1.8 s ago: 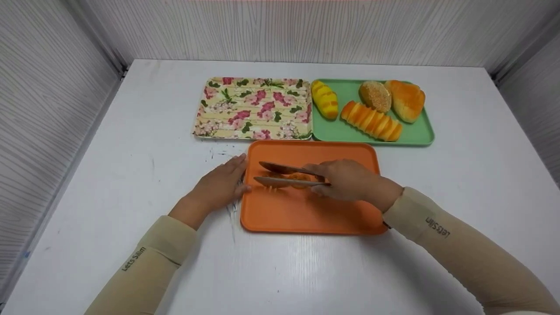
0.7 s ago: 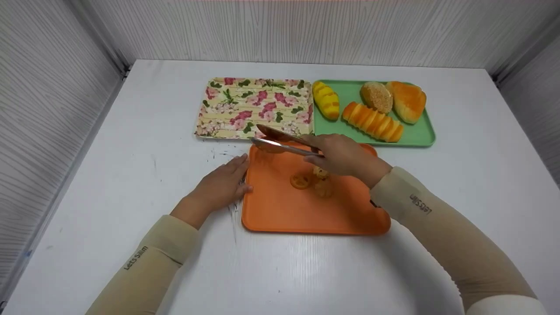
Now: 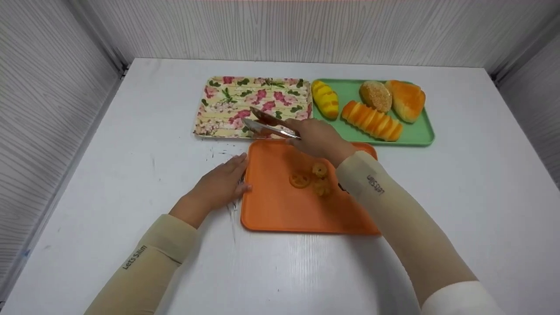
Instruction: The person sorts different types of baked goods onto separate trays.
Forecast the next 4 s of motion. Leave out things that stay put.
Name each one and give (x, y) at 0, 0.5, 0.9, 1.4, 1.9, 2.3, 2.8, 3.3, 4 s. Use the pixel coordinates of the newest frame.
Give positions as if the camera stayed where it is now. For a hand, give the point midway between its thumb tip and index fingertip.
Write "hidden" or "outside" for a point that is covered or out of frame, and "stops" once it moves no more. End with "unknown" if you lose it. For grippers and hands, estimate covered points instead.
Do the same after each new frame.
metal tongs: (275, 126) (271, 128) (275, 120) (287, 115) (303, 139) (318, 159) (322, 173) (322, 175) (318, 166)
pretzel-shaped cookie: (299, 179) (299, 179) (299, 179) (299, 179) (299, 179) (299, 179) (299, 179) (300, 179) (292, 171)
right hand: (280, 129) (276, 130) (280, 123) (295, 119) (312, 141) (323, 159) (331, 172) (332, 174) (329, 166)

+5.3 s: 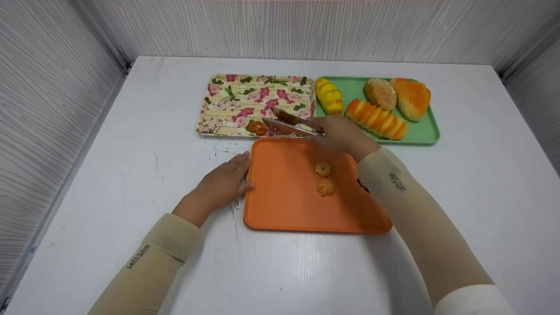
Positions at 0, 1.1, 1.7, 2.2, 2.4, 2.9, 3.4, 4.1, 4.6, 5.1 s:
metal tongs: (295, 123) (316, 112) (336, 136) (344, 156) (349, 165) (354, 181) (355, 184) (354, 185) (352, 176) (333, 139)
flower-shaped swirl cookie: (326, 187) (326, 187) (326, 187) (326, 187) (326, 187) (326, 187) (326, 187) (326, 186) (319, 178) (306, 140)
right hand: (303, 126) (322, 117) (345, 139) (353, 157) (358, 166) (364, 181) (366, 185) (365, 185) (363, 177) (344, 143)

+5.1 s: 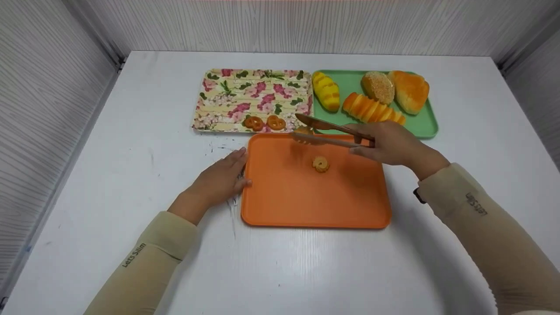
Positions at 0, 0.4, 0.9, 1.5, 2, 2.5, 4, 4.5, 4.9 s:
metal tongs: (331, 134) (319, 119) (317, 119) (316, 119) (329, 109) (342, 131) (345, 162) (341, 147) (324, 119)
flower-shaped swirl cookie: (303, 135) (297, 121) stops
round ring cookie: (320, 164) (320, 164) (320, 164) (320, 164) (320, 164) (320, 164) (320, 163) (312, 149) (299, 117)
right hand: (342, 138) (330, 123) (325, 124) (325, 123) (336, 116) (349, 135) (356, 166) (352, 154) (334, 127)

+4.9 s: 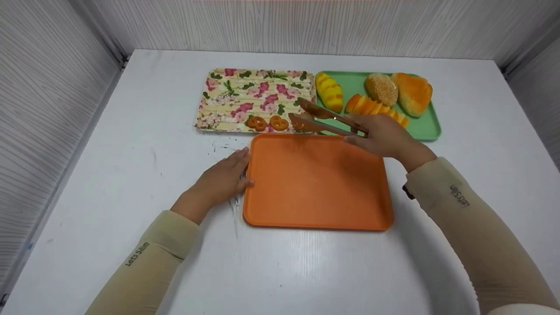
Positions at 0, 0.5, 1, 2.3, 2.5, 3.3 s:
metal tongs: (327, 120) (309, 107) (302, 107) (332, 88) (350, 87) hidden
round ring cookie: (303, 118) (291, 108) stops
right hand: (337, 128) (320, 121) (311, 119) (338, 99) (354, 98) unknown

